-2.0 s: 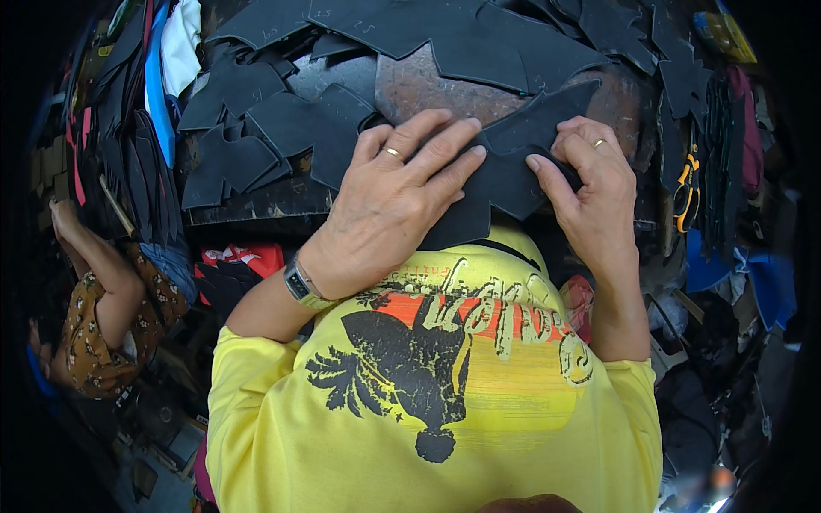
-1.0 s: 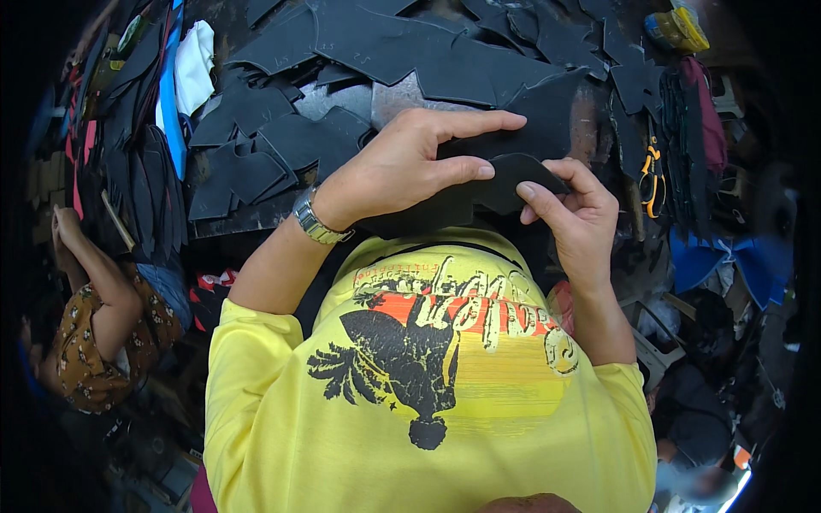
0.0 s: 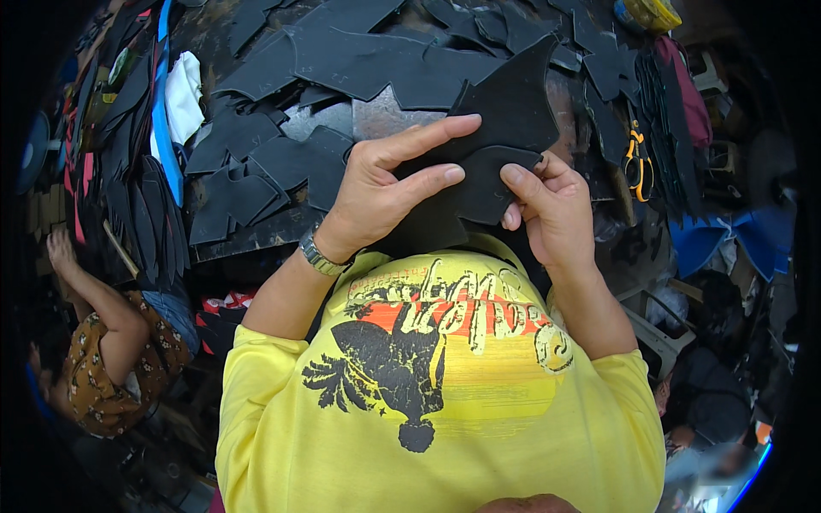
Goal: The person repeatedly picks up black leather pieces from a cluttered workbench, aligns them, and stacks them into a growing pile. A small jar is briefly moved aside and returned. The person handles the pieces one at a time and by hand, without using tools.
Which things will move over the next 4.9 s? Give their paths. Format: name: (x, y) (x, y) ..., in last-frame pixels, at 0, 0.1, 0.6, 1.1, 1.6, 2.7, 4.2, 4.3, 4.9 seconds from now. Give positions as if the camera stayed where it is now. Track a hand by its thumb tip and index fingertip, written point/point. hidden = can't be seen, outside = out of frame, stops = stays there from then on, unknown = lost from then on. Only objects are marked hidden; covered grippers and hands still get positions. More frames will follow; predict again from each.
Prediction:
long black notched leather piece: (481, 160) (480, 162) (469, 175) (463, 162) (469, 162) (464, 157) (458, 159) (458, 153) (490, 190)
hammer with wooden handle: (616, 173) (616, 173) (616, 173) hidden hidden (590, 116) (573, 199) (579, 190) hidden
left hand: (456, 177)/(470, 123) (456, 179)/(473, 125) (451, 162)/(452, 141) (458, 134)/(450, 125) (455, 201)/(461, 169) (450, 198)/(448, 157) (441, 185)/(439, 136) (438, 178)/(427, 131) (441, 207)/(433, 182)
right hand: (503, 171)/(508, 169) (502, 168)/(501, 159) (536, 162)/(530, 173) (577, 165)/(577, 153) (611, 186)/(617, 162) (551, 160)/(557, 121) (566, 229)/(574, 194) (580, 212)/(591, 179) (562, 153)/(549, 140)

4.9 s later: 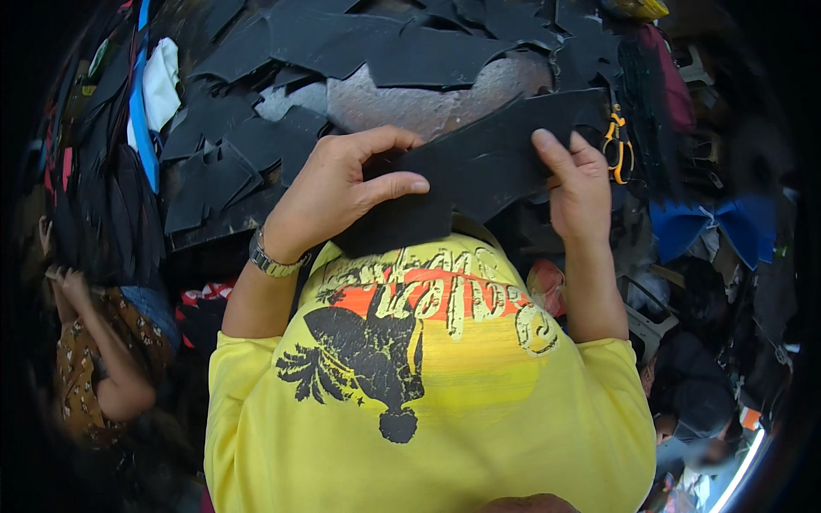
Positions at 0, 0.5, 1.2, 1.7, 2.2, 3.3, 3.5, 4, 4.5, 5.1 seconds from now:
long black notched leather piece: (468, 167) (466, 167) (404, 144) (435, 137) (438, 138) (465, 143) (397, 146) (392, 62) (379, 76) (379, 52)
hammer with wooden handle: hidden hidden (543, 153) (672, 177) (562, 173) (430, 191) (520, 196) (540, 112) hidden hidden
left hand: (418, 185)/(409, 159) (384, 189)/(374, 171) (292, 162)/(296, 117) (324, 118)/(323, 81) (338, 113)/(338, 75) (371, 114)/(375, 83) (321, 125)/(333, 104) (294, 28)/(304, 10) (293, 85)/(293, 47) (330, 94)/(278, 33)
right hand: (543, 130)/(530, 118) (556, 132)/(544, 122) (554, 186)/(562, 149) (647, 198)/(657, 162) (550, 189)/(551, 161) (441, 209)/(427, 168) (525, 201)/(525, 160) (540, 110)/(551, 79) (450, 98)/(454, 42) (449, 68)/(460, 44)

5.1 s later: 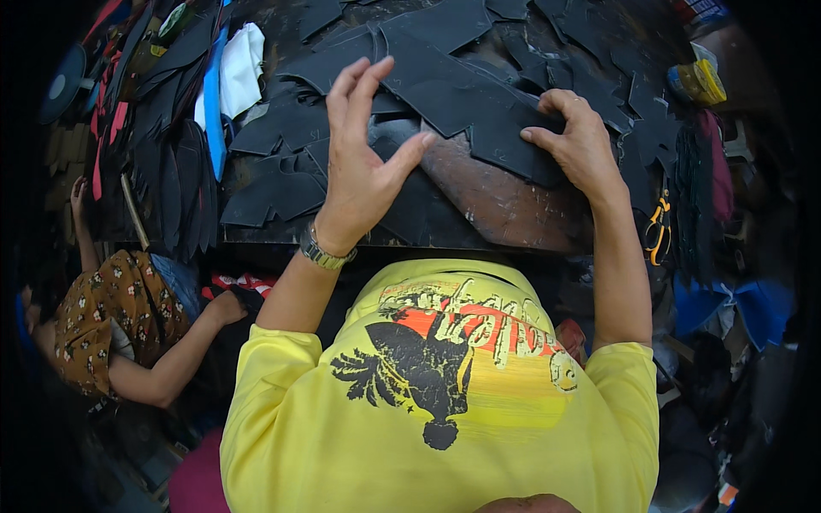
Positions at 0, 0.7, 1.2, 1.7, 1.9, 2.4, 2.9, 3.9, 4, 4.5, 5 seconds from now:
long black notched leather piece: (468, 100) (414, 141) (468, 159) (568, 66) (651, 61) (434, 75) (403, 70) hidden hidden hidden hidden
stack of long black leather pieces: (385, 45) (385, 45) (385, 45) (385, 45) (385, 45) (385, 45) (371, 46) (452, 153) (453, 149) (471, 144) (672, 35)
left hand: (424, 137)/(387, 62) (354, 151)/(364, 79) (368, 86)/(439, 43) (469, 181)/(484, 148) (478, 223)/(497, 202) (419, 179)/(427, 146) (440, 185)/(442, 140) (453, 191)/(388, 103) (460, 191)/(401, 96) (449, 174)/(423, 107) (430, 180)/(431, 145)
right hand: (529, 132)/(543, 110) (518, 185)/(514, 140) (526, 193)/(532, 151) (622, 120)/(624, 95) (681, 111)/(687, 93) (513, 26)/(493, 13) (471, 45)/(427, 8) (573, 167)/(562, 113) (573, 170)/(568, 110) (558, 170)/(560, 128) (670, 54)/(680, 49)

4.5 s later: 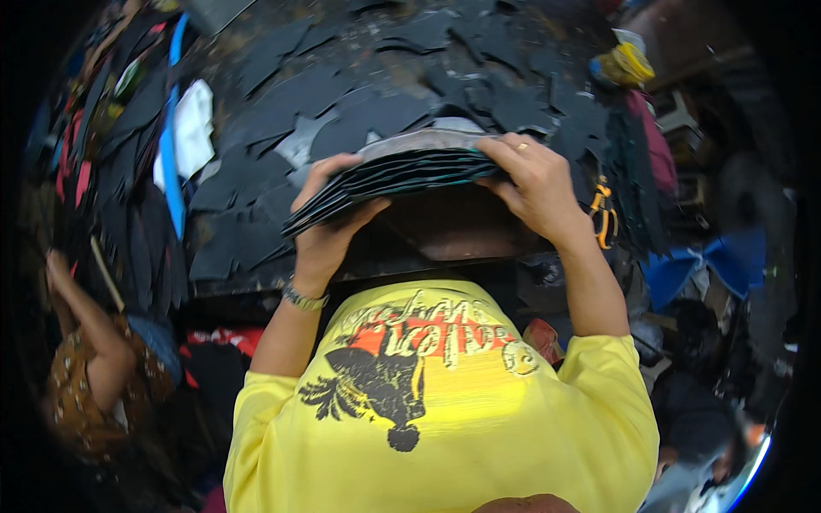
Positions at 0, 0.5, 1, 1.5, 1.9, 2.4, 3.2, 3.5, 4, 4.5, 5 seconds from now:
stack of long black leather pieces: (398, 176) (587, 27) (645, 92) (643, 153) (637, 147) stops
small curved black leather piece: hidden hidden hidden hidden hidden hidden (453, 197) (455, 195) (452, 199) (456, 195) (461, 173)
wing-shaped black leather piece: (272, 54) (272, 54) (272, 54) (272, 54) (272, 54) (272, 54) (272, 54) (272, 54) (281, 46) (264, 36) (341, 173)
left hand: (387, 205)/(355, 148) (370, 214)/(367, 181) (366, 228)/(368, 203) (404, 247)/(408, 222) (411, 257)/(417, 233) (418, 287)/(422, 268) (294, 192)/(293, 170) (258, 112)/(257, 98) (278, 69)/(244, 57) (251, 51)/(233, 39) (335, 176)/(325, 137)
right hand: (488, 182)/(482, 143) (587, 47)/(598, 39) (664, 121)/(654, 111) (656, 178)/(660, 167) (607, 166)/(614, 152) (583, 156)/(587, 147) (462, 175)/(464, 164) (459, 181)/(462, 162) (452, 194)/(457, 171) (469, 183)/(463, 163) (481, 174)/(470, 143)

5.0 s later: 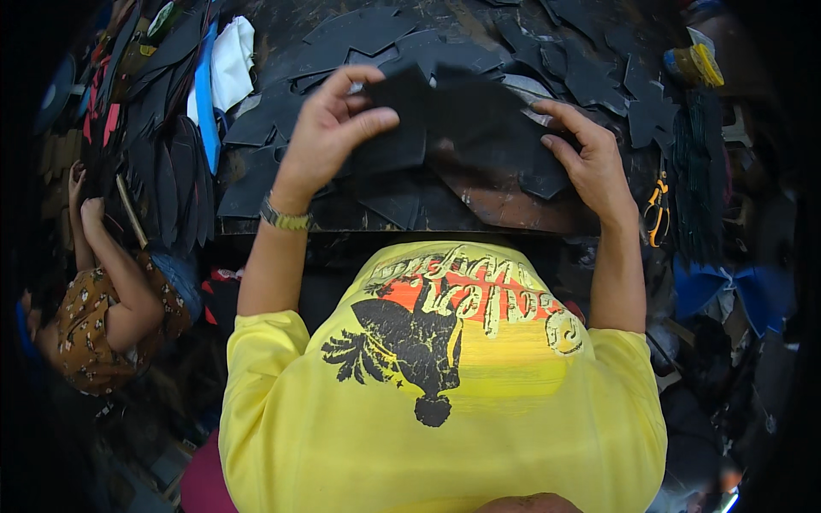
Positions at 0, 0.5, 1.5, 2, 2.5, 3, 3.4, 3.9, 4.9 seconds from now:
hammer with wooden handle: (605, 178) (601, 172) (634, 177) (635, 192) stops
wing-shaped black leather piece: (398, 115) (399, 99) (379, 93) (383, 92) (379, 97) (375, 102) stops
small jar of amber glue: (679, 63) (679, 63) (679, 63) (679, 63) (673, 60) (593, 109) (582, 193) (509, 60) (461, 10)
round yellowish jar lid: hidden hidden hidden hidden hidden (611, 96) (622, 179) hidden hidden
left hand: (389, 118)/(383, 76) (369, 109)/(352, 76) (354, 116)/(332, 79) (351, 118)/(338, 77) (483, 105)/(494, 63) (588, 153)/(581, 64) (552, 274)/(595, 178) (498, 142)/(526, 58) (465, 136)/(466, 92)
right hand: (545, 141)/(539, 107) (604, 176)/(615, 152) (633, 187)/(642, 169) (693, 67)/(706, 66) (675, 43)/(687, 40) (596, 66)/(606, 56) (599, 186)/(603, 128) (678, 108)/(672, 81) (452, 2)/outside

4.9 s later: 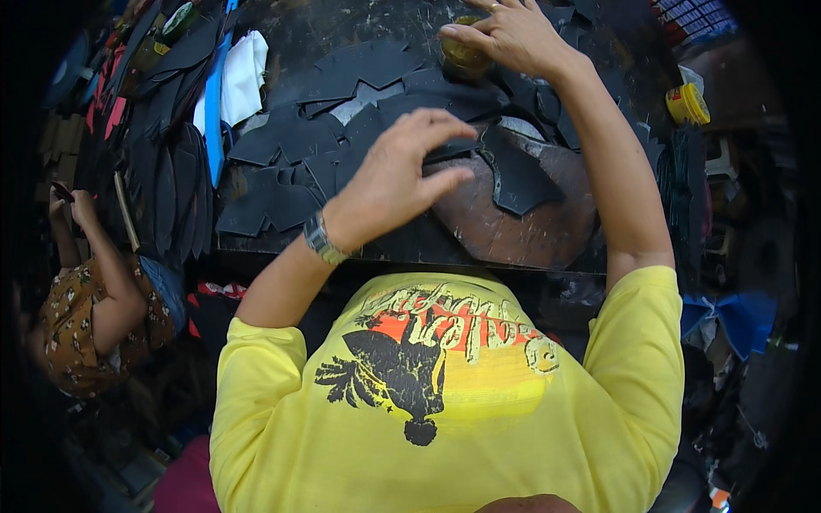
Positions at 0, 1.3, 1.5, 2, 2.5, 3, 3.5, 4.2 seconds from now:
small curved black leather piece: (518, 173) (539, 186) (527, 157) (475, 175) (484, 192) (474, 179) (472, 176) (476, 166)
left hand: (462, 175)/(467, 133) (494, 304)/(513, 282) (522, 276)/(533, 211) (474, 183)/(490, 186) (491, 201)/(511, 190) (480, 192)/(496, 191) (477, 183)/(495, 186) (491, 198)/(490, 175)
right hand: (460, 42)/(457, 35) (539, 137)/(553, 73) (553, 156)/(608, 98) (568, 193)/(576, 154) (534, 192)/(524, 156) (534, 220)/(520, 199) (536, 236)/(529, 221) (500, 219)/(538, 157)

